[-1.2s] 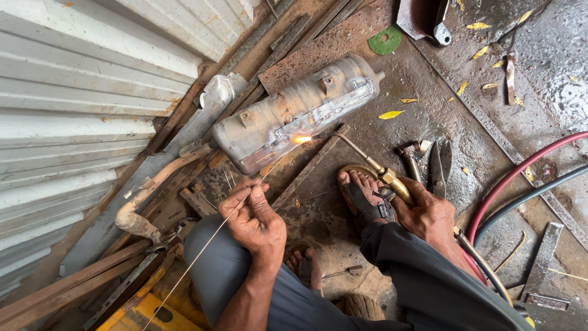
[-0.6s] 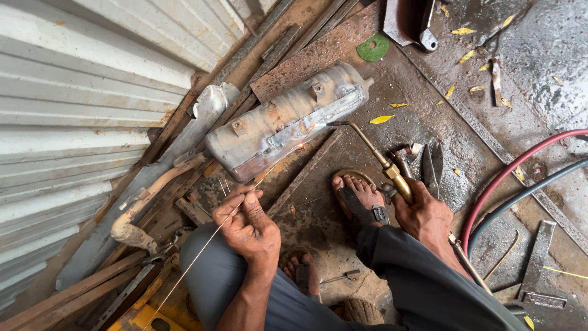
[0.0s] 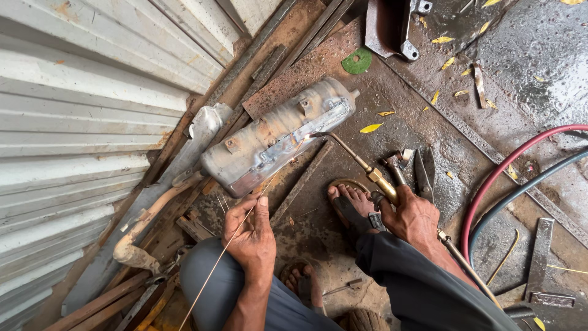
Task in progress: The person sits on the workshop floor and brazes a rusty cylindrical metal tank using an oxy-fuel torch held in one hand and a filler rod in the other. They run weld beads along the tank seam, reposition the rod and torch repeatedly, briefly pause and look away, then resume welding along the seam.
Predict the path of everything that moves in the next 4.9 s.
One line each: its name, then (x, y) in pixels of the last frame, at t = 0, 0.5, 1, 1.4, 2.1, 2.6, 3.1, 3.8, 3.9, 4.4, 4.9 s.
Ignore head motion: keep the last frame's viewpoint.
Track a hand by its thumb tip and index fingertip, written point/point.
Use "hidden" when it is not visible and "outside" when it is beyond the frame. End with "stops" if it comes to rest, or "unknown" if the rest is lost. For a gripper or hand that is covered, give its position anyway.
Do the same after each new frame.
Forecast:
right hand: (380, 200)/(396, 198) (379, 198)/(396, 199) (379, 198)/(386, 180) (378, 199)/(386, 180) (378, 197)/(388, 180) stops

